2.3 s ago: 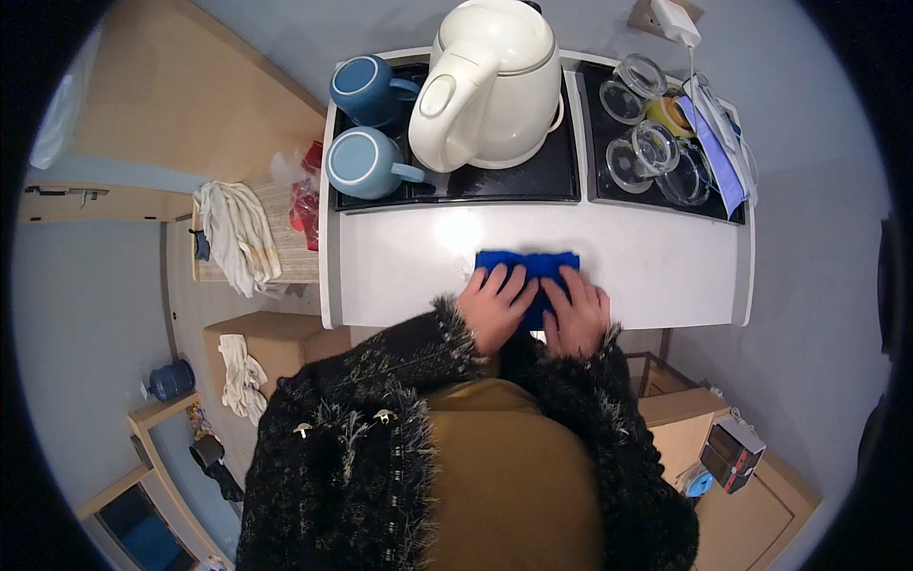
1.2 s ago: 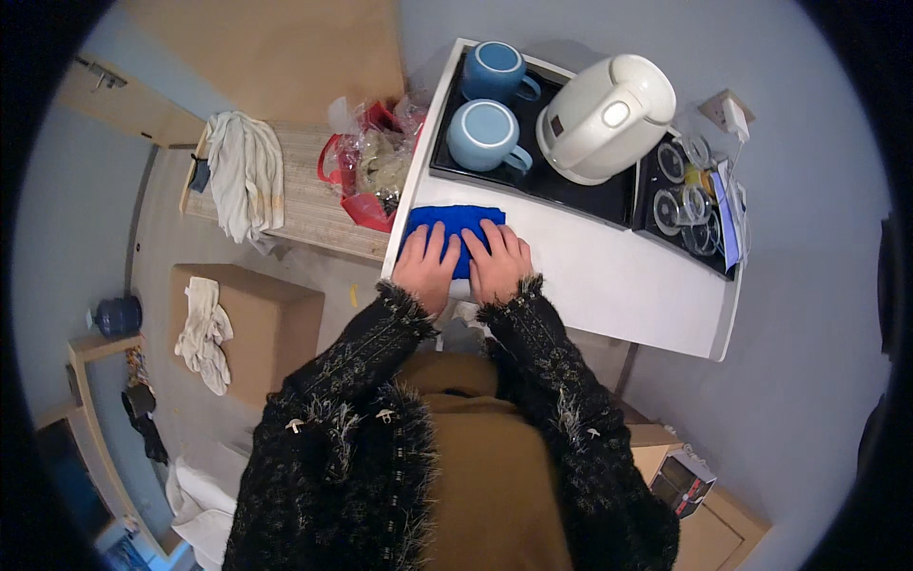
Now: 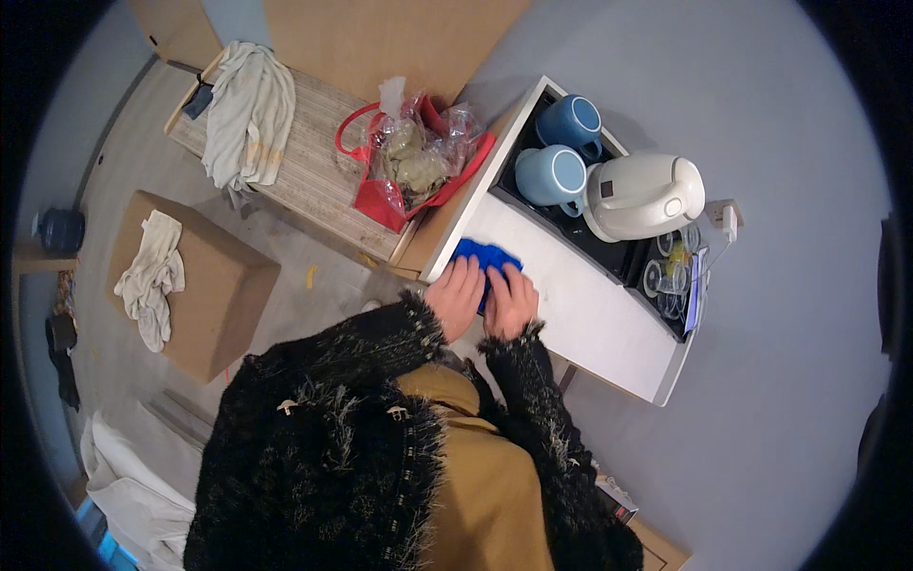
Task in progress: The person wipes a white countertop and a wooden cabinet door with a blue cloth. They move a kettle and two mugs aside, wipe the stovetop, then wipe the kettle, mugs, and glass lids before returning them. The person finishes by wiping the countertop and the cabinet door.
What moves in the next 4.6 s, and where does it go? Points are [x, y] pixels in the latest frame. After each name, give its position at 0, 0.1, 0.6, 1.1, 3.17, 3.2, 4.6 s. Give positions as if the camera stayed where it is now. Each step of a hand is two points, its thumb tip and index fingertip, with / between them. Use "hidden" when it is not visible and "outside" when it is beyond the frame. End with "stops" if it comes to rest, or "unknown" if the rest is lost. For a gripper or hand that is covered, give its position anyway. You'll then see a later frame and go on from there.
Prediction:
blue cloth: [486, 267] [490, 260] [513, 291] [546, 319] [593, 294] [593, 295] [631, 336]
left hand: [472, 300]/[477, 267] [476, 291]/[484, 258] [499, 321]/[518, 293] [526, 344]/[549, 322] [577, 323]/[598, 299] [582, 317]/[602, 293] [618, 358]/[638, 338]
right hand: [493, 293]/[493, 267] [495, 287]/[498, 260] [528, 316]/[532, 296] [555, 346]/[562, 327] [587, 325]/[601, 302] [591, 317]/[606, 295] [625, 358]/[636, 339]

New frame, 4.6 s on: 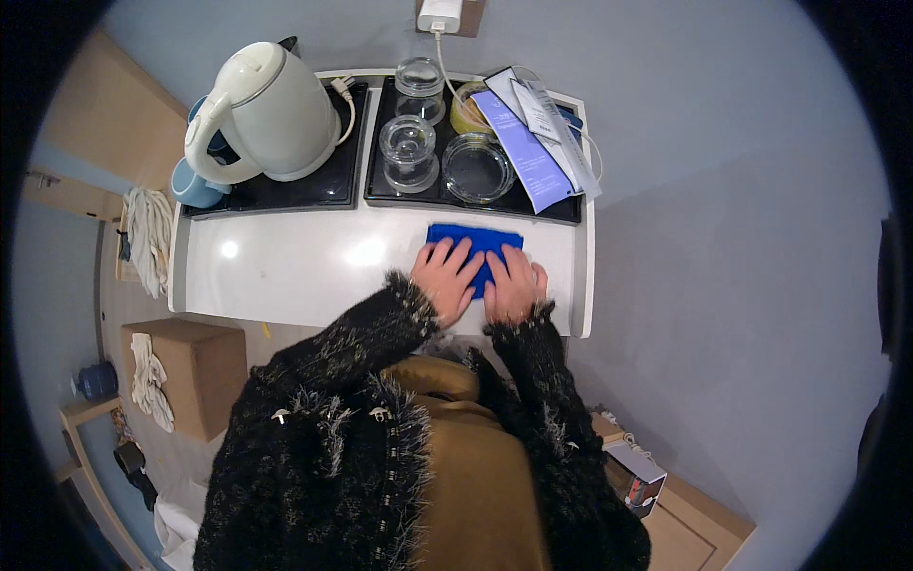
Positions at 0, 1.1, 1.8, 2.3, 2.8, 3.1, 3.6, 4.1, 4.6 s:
blue cloth: [475, 254] [534, 275] [508, 268] [439, 252] [359, 267] [324, 253] [286, 240] [306, 280] [339, 262]
left hand: [469, 293]/[480, 252] [526, 304]/[545, 280] [495, 307]/[511, 274] [429, 293]/[440, 256] [349, 305]/[359, 267] [317, 290]/[325, 256] [288, 274]/[285, 240] [246, 225]/[215, 185] [281, 159]/[282, 155]
right hand: [491, 286]/[492, 253] [537, 309]/[553, 280] [514, 301]/[526, 269] [452, 289]/[457, 249] [385, 302]/[374, 263] [351, 292]/[336, 253] [306, 270]/[295, 234] [325, 288]/[328, 278] [353, 270]/[344, 269]

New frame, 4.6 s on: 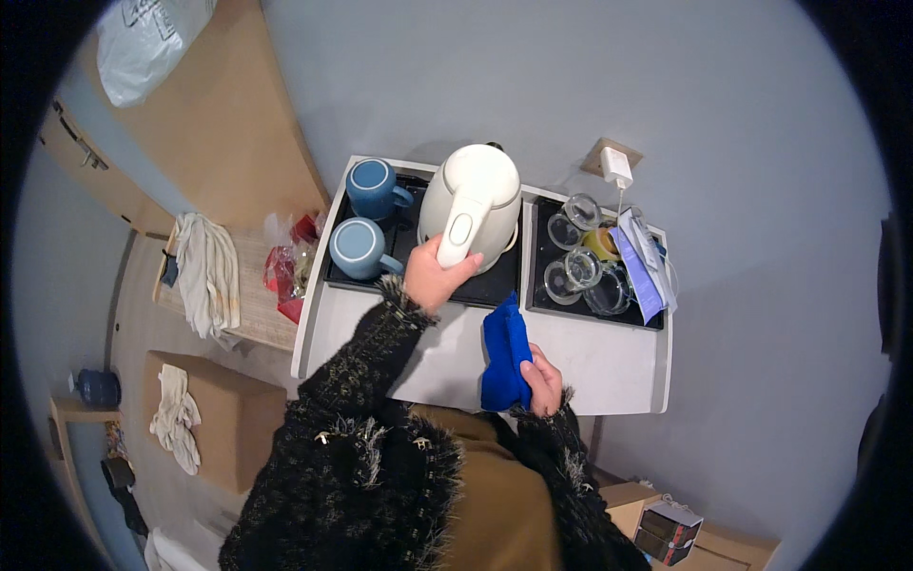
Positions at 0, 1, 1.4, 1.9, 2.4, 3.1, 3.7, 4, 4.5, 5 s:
blue cloth: [505, 355] [597, 363] [614, 369] [635, 379] [648, 375] [537, 364] [496, 322] [476, 316] [478, 317] [523, 334]
white electric kettle: [471, 207] [519, 353] [544, 364] [587, 359] [621, 355] [630, 365] stops
round white kettle base with cord: hidden [462, 245] [462, 245] [462, 245] [462, 245] [462, 245] [465, 247] [467, 254] [469, 253] [473, 260]
left hand: [477, 259]/[468, 252] [490, 427]/[483, 425] [521, 434]/[513, 424] [572, 434]/[576, 412] [613, 438]/[630, 401] [477, 292]/[472, 268] [463, 256]/[432, 222] [453, 251]/[423, 229] [450, 239]/[425, 230] [439, 247]/[448, 256]
right hand: [521, 363]/[508, 361] [614, 380]/[601, 363] [617, 398]/[611, 393] [626, 408]/[625, 406] [631, 413]/[643, 417] [552, 381]/[566, 380] [510, 331]/[522, 330] [490, 319]/[500, 307] [491, 320]/[501, 290] [540, 337]/[542, 345]

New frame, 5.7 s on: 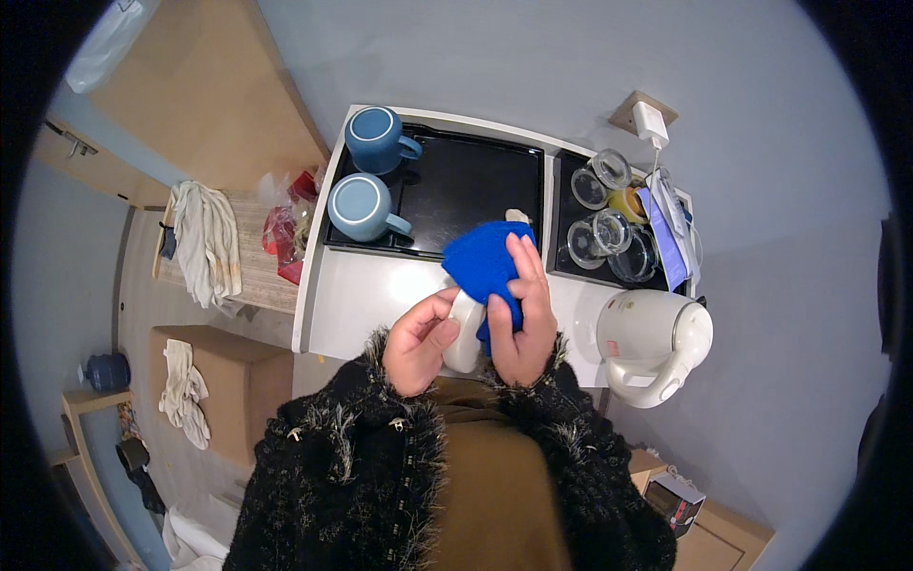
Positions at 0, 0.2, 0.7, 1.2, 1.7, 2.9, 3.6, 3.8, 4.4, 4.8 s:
blue cloth: [488, 268] [507, 274] [444, 294] [508, 306] [470, 272] [478, 292] [491, 291] [472, 301] [474, 340] [518, 337]
round white kettle base with cord: [468, 317] [479, 312] [481, 281] [460, 282] [476, 317] [469, 335] [469, 334] [487, 315] [496, 301] [462, 320]
left hand: [449, 327]/[464, 322] [453, 334]/[464, 336] [410, 274]/[436, 257] [374, 263]/[408, 260] [413, 286]/[439, 284] [449, 329]/[466, 302] [450, 305]/[475, 297] [436, 286]/[474, 278] [438, 273]/[456, 278] [407, 288]/[429, 296]
right hand: [493, 299]/[506, 292] [514, 282]/[518, 279] [440, 360]/[453, 352] [506, 346]/[516, 348] [493, 334]/[504, 325] [472, 341]/[483, 330] [488, 340]/[501, 334] [466, 362]/[475, 350] [489, 391]/[500, 387] [552, 340]/[556, 342]

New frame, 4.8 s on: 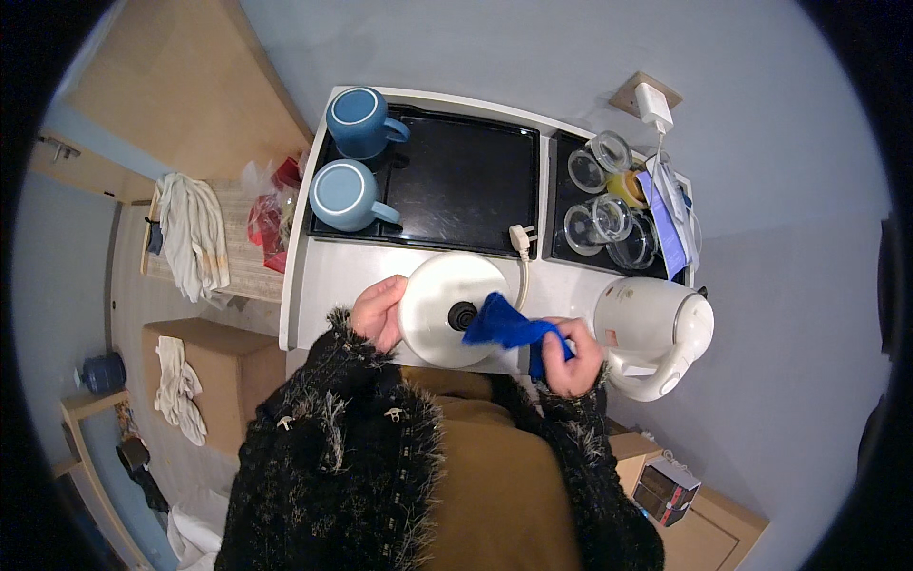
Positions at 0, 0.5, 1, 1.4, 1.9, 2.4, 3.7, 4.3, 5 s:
blue cloth: [514, 328] [513, 239] [447, 209] [458, 168] [457, 175] [439, 175] [467, 208] [484, 186] [460, 221]
left hand: [397, 278]/[420, 285] [405, 318]/[401, 311] [439, 281]/[444, 252] [466, 222]/[460, 198] [466, 215]/[462, 194] [445, 215]/[436, 190] [466, 250]/[470, 226] [491, 237]/[498, 203] [474, 265]/[476, 242]
right hand: [549, 332]/[553, 333] [524, 263]/[531, 260] [477, 265]/[463, 237] [482, 218]/[474, 190] [475, 204]/[471, 177] [455, 200]/[444, 175] [493, 239]/[494, 235] [501, 199]/[512, 186] [486, 255]/[489, 237]

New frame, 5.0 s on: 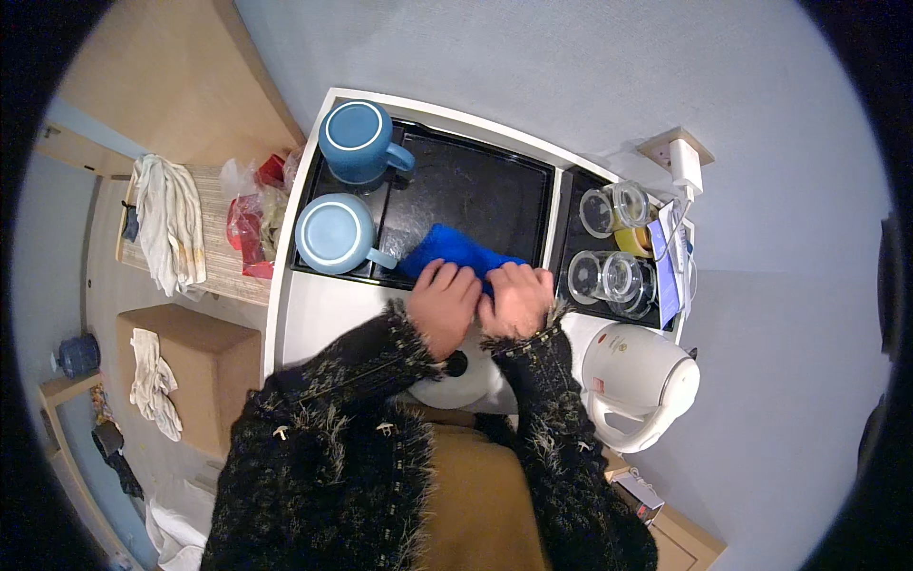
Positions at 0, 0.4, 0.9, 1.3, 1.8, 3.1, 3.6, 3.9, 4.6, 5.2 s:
blue cloth: [459, 257] [487, 238] [471, 330] [493, 334] [471, 278] [452, 279] [494, 243] [437, 300] [495, 262] [435, 289]
light blue mug: [335, 233] [335, 233] [335, 233] [335, 233] [335, 233] [402, 288] [442, 316] [401, 287] [456, 353] [418, 345]
left hand: [470, 306]/[475, 282] [461, 320]/[471, 286] [428, 359]/[434, 318] [442, 361]/[448, 320] [411, 283]/[391, 242] [386, 338]/[409, 361] [435, 375]/[428, 370] [427, 369]/[428, 347] [412, 390]/[407, 387] [407, 354]/[432, 368]
right hand: [484, 296]/[489, 277] [519, 270]/[526, 263] [505, 355]/[510, 342] [527, 361]/[532, 352] [503, 311]/[503, 306] [441, 335]/[450, 284] [523, 294]/[503, 247] [463, 355]/[451, 316] [537, 310]/[499, 261] [453, 338]/[442, 298]

